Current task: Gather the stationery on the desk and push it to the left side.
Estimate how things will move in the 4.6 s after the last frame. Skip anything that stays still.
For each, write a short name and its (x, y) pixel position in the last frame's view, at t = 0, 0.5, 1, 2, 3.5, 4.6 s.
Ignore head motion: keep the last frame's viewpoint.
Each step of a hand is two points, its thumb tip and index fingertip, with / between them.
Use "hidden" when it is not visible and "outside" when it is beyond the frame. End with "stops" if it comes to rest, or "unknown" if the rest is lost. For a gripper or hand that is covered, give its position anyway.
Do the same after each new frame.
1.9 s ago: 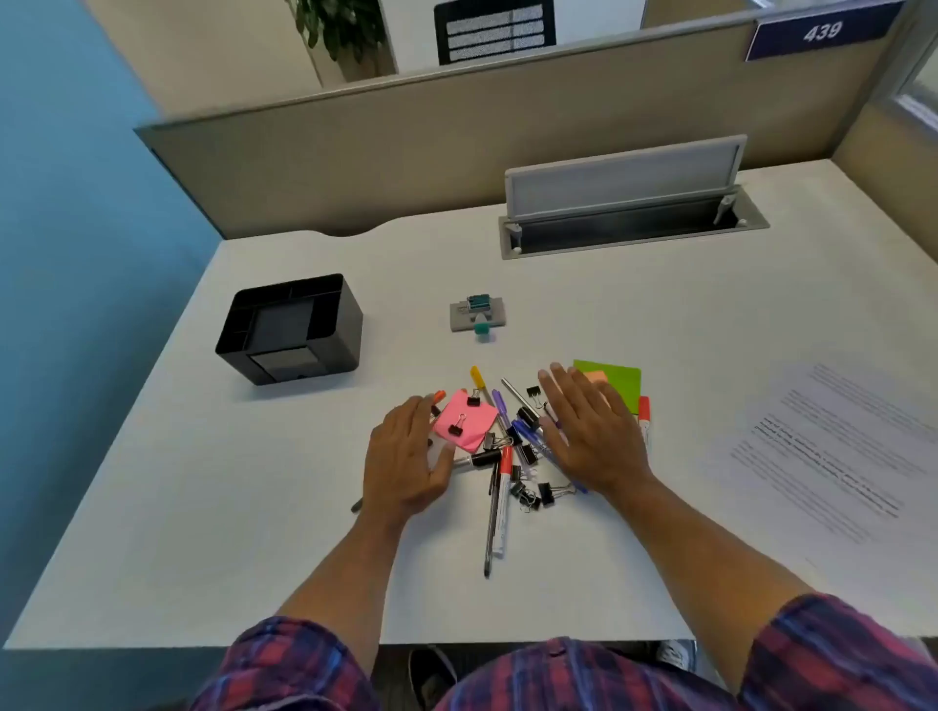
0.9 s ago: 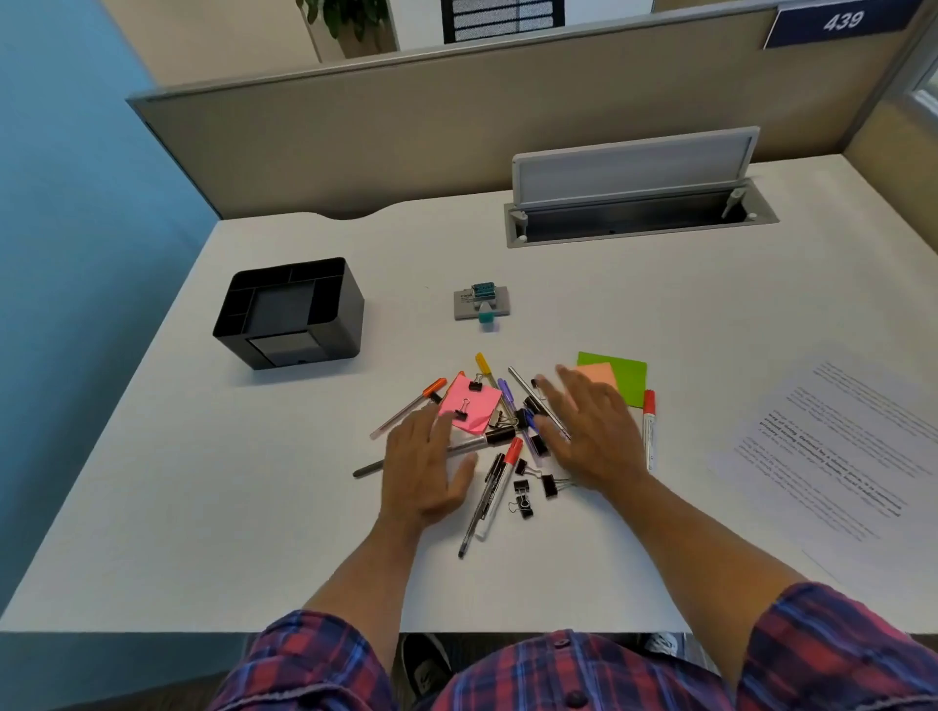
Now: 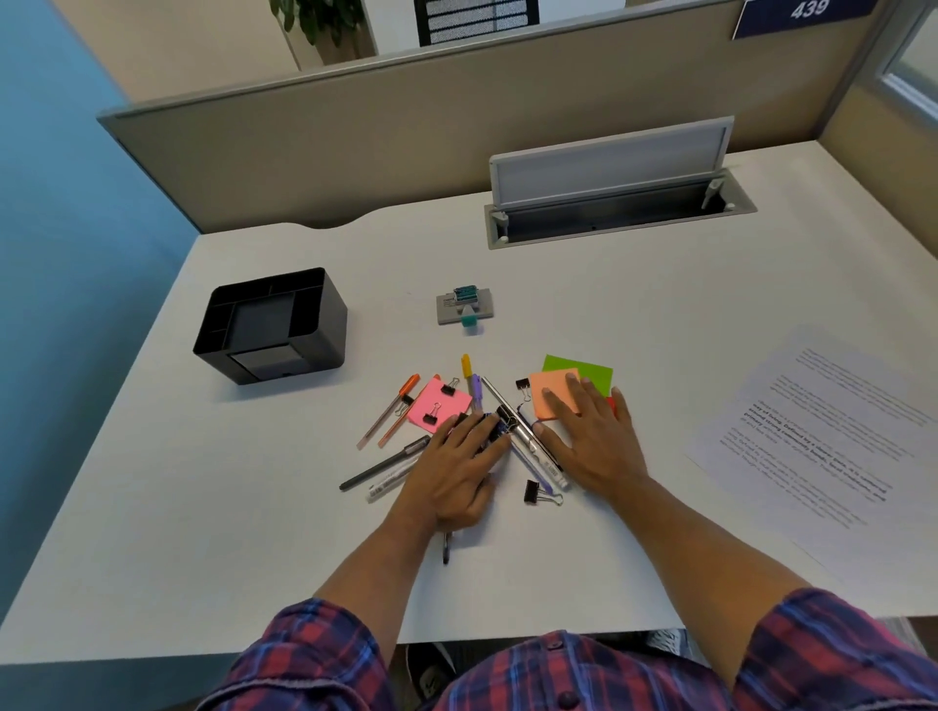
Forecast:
pile of pens, binder clips and sticky notes: (488, 425) (477, 430) (465, 434) (433, 434) (382, 444) (370, 448)
left hand: (490, 481)/(504, 437) (575, 498)/(556, 420) (543, 505)/(523, 467) (453, 488)/(428, 437) (417, 508)/(383, 455) (366, 502)/(351, 462)
right hand: (545, 425)/(551, 389) (561, 403)/(564, 370) (524, 416)/(528, 381) (466, 426)/(477, 399) (414, 429)/(430, 412) (521, 541)/(436, 517)

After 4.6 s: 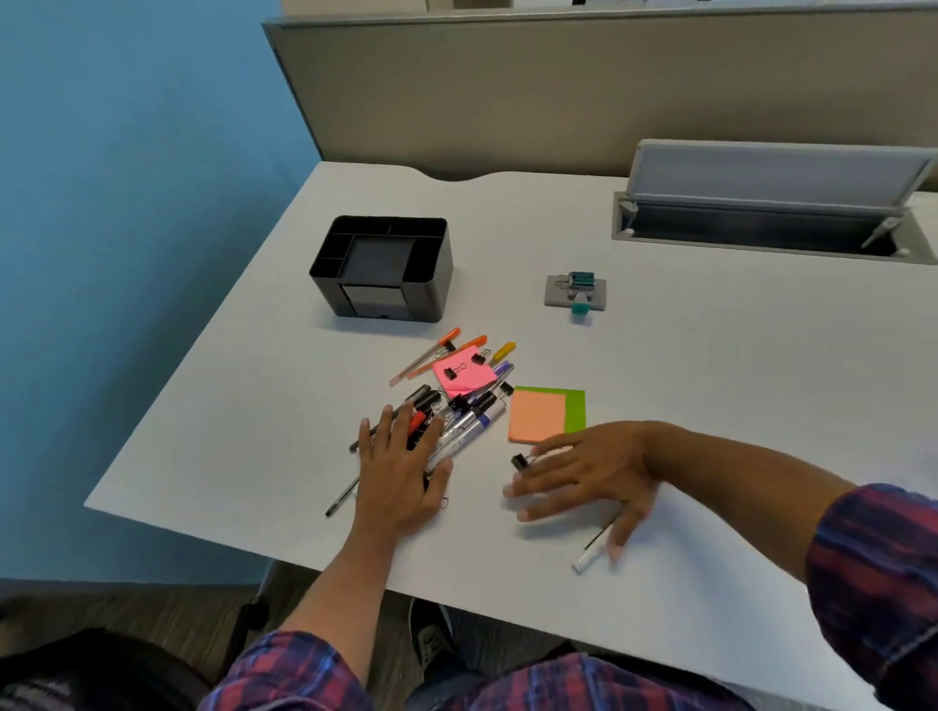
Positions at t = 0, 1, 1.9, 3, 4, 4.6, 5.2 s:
pile of pens, binder clips and sticky notes: (462, 410) (461, 403) (436, 408) (380, 419) (351, 418) (351, 398) (342, 397)
left hand: (443, 462)/(435, 419) (475, 444)/(444, 368) (434, 450)/(421, 408) (365, 453)/(332, 417) (342, 452)/(281, 412) (352, 438)/(301, 410) (340, 443)/(290, 419)
right hand: (600, 547)/(517, 498) (512, 457)/(496, 395) (455, 454)/(445, 365) (391, 382)/(413, 337) (403, 416)/(416, 357) (371, 402)/(384, 354) (365, 398)/(373, 353)

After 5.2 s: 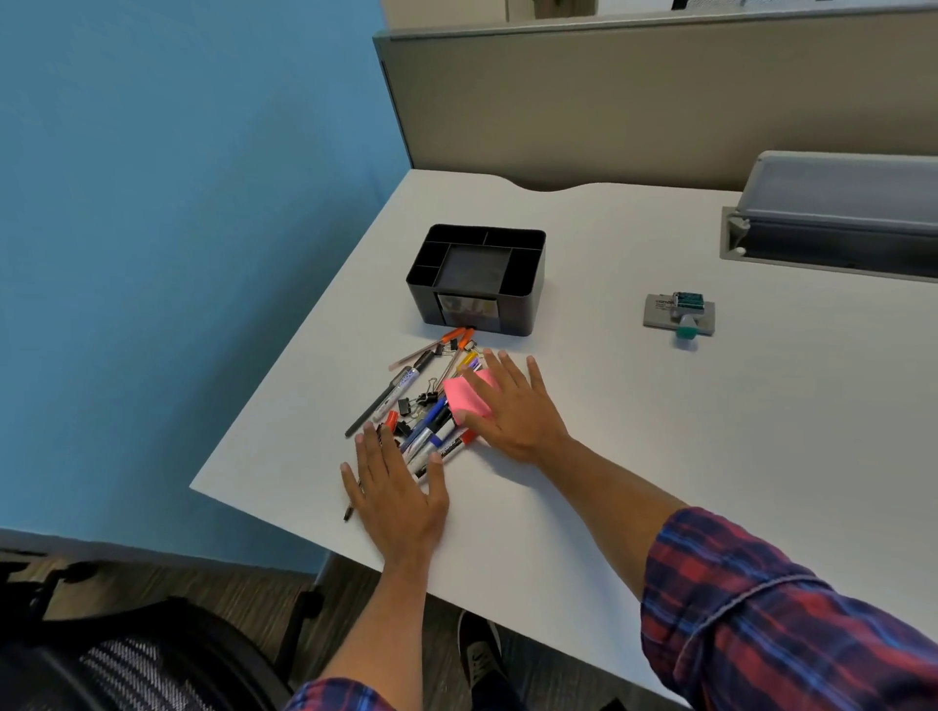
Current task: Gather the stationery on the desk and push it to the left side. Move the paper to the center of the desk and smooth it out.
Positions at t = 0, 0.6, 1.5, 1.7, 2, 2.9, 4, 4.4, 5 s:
printed sheet of paper: hidden outside outside outside outside outside (752, 499) (748, 517) (736, 521)
left hand: (431, 455)/(383, 426) (614, 431)/(613, 430) outside outside outside outside (652, 459)/(662, 435) (694, 473)/(674, 414) (709, 549)/(691, 430)
right hand: (458, 410)/(465, 365) (649, 434)/(648, 428) outside outside outside outside (821, 501)/(838, 441) (812, 506)/(858, 424) (787, 500)/(807, 444)

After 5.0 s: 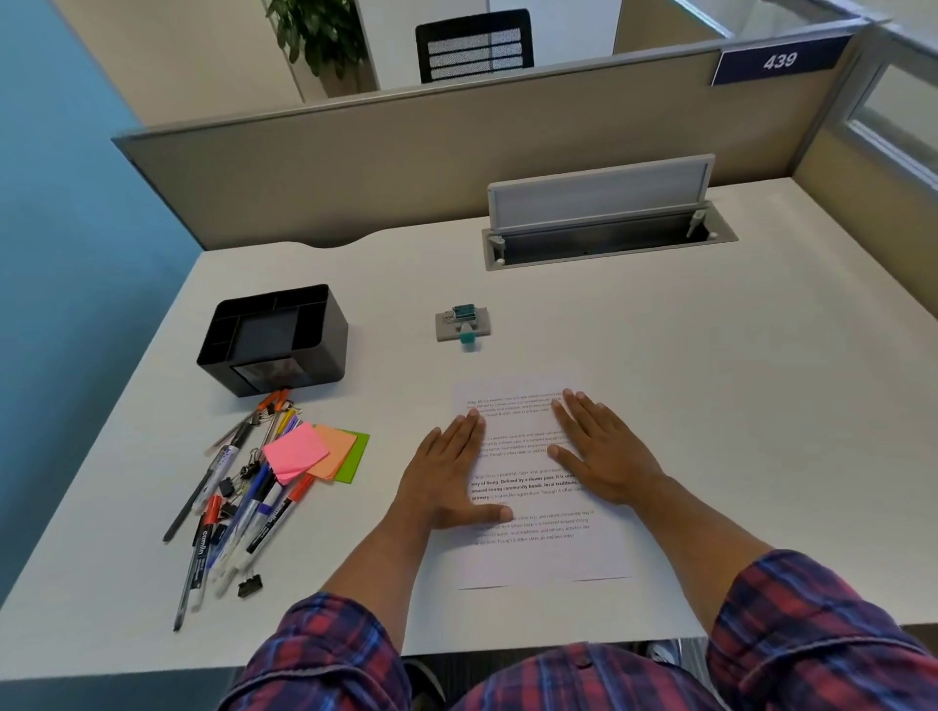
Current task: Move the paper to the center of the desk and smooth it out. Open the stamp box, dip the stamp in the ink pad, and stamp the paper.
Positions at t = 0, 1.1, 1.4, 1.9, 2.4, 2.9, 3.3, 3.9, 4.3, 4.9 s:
teal-handled stamp: (466, 321) (466, 321) (466, 321) (465, 315) (466, 319) (468, 307) (482, 301) (488, 294) (484, 296) (482, 287)
left hand: (511, 509)/(479, 417) (494, 435)/(464, 378) (463, 363)/(433, 333) (461, 335)/(429, 308) (450, 336)/(434, 318) (450, 341)/(436, 313) (450, 336)/(438, 316) (448, 342)/(436, 315) stops
right hand: (556, 446)/(562, 398) (550, 400)/(557, 370) (523, 363)/(526, 352) (461, 328)/(469, 327) (451, 326)/(467, 304) (469, 307)/(472, 308) (484, 285)/(481, 303) (478, 318)/(483, 309) (472, 336)/(479, 307) (474, 303)/(482, 303)

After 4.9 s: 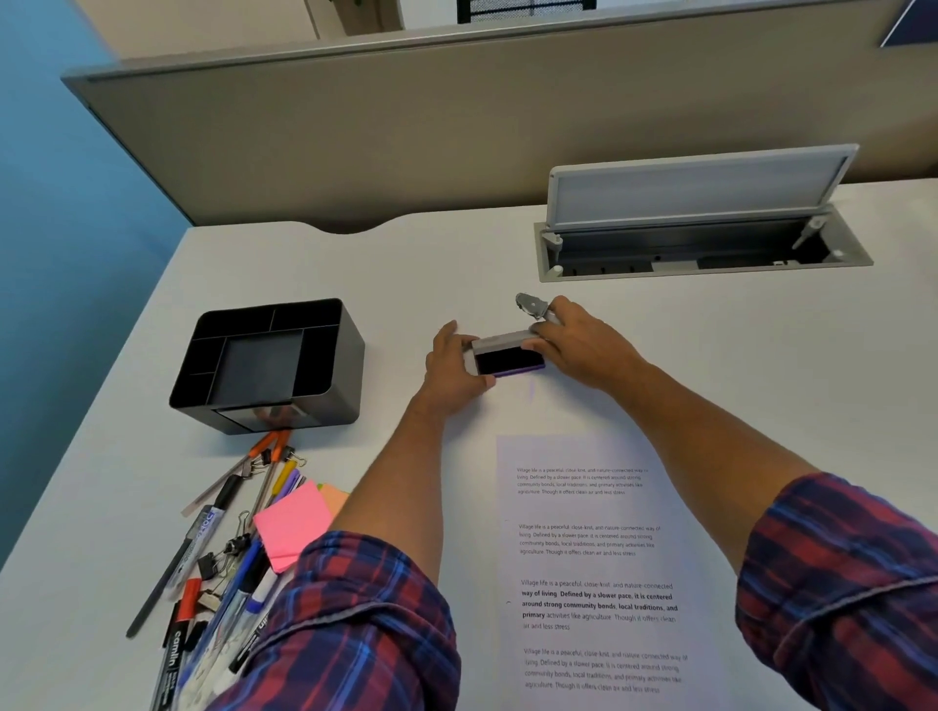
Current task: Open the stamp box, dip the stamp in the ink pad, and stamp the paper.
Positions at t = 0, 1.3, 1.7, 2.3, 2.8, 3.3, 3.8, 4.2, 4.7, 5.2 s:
teal-handled stamp: (538, 309) (566, 321) (564, 318) (525, 338) (518, 335) (511, 326) (518, 343) (516, 342) (509, 355) (504, 356)
left hand: (492, 382)/(473, 345) (501, 388)/(485, 345) (503, 388)/(484, 346) (506, 385)/(471, 344) (509, 384)/(471, 341) (510, 380)/(471, 342) (507, 379)/(470, 340) (512, 379)/(470, 342) (504, 382)/(473, 346) (502, 383)/(474, 341)
right hand: (531, 338)/(537, 332) (540, 389)/(554, 328) (541, 359)/(547, 338) (526, 339)/(522, 327) (516, 339)/(508, 326) (498, 324)/(510, 304) (501, 351)/(512, 331) (500, 333)/(518, 322) (491, 328)/(505, 336) (481, 327)/(492, 332)

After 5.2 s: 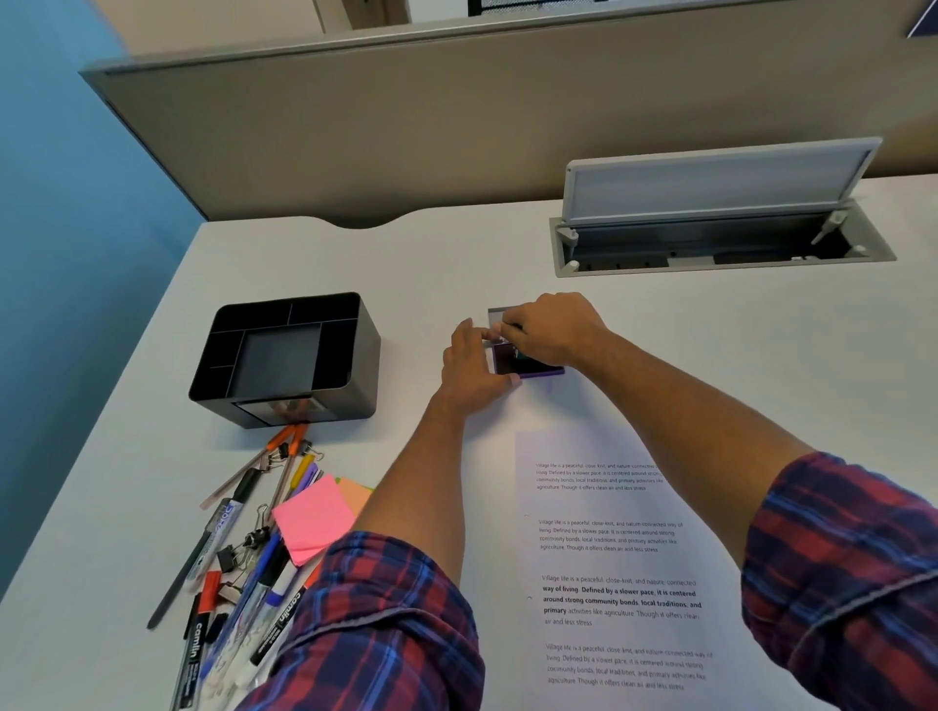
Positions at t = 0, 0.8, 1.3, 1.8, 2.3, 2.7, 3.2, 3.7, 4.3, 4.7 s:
teal-handled stamp: (523, 350) hidden hidden (568, 296) (543, 284) (546, 277) (545, 328) (549, 333) (616, 388) (638, 483)
left hand: (520, 378)/(491, 336) (519, 376)/(489, 335) (515, 377)/(487, 335) (521, 379)/(495, 341) (516, 379)/(495, 339) (516, 377)/(481, 330) (526, 380)/(501, 340) (526, 377)/(485, 330) (581, 509)/(557, 441) (597, 564)/(570, 472)
right hand: (499, 321)/(510, 326) (503, 325)/(515, 339) (501, 324)/(509, 336) (556, 298)/(561, 300) (536, 309)/(538, 294) (536, 294)/(540, 281) (542, 374)/(540, 341) (546, 367)/(544, 345) (599, 377)/(620, 388) (630, 444)/(656, 467)

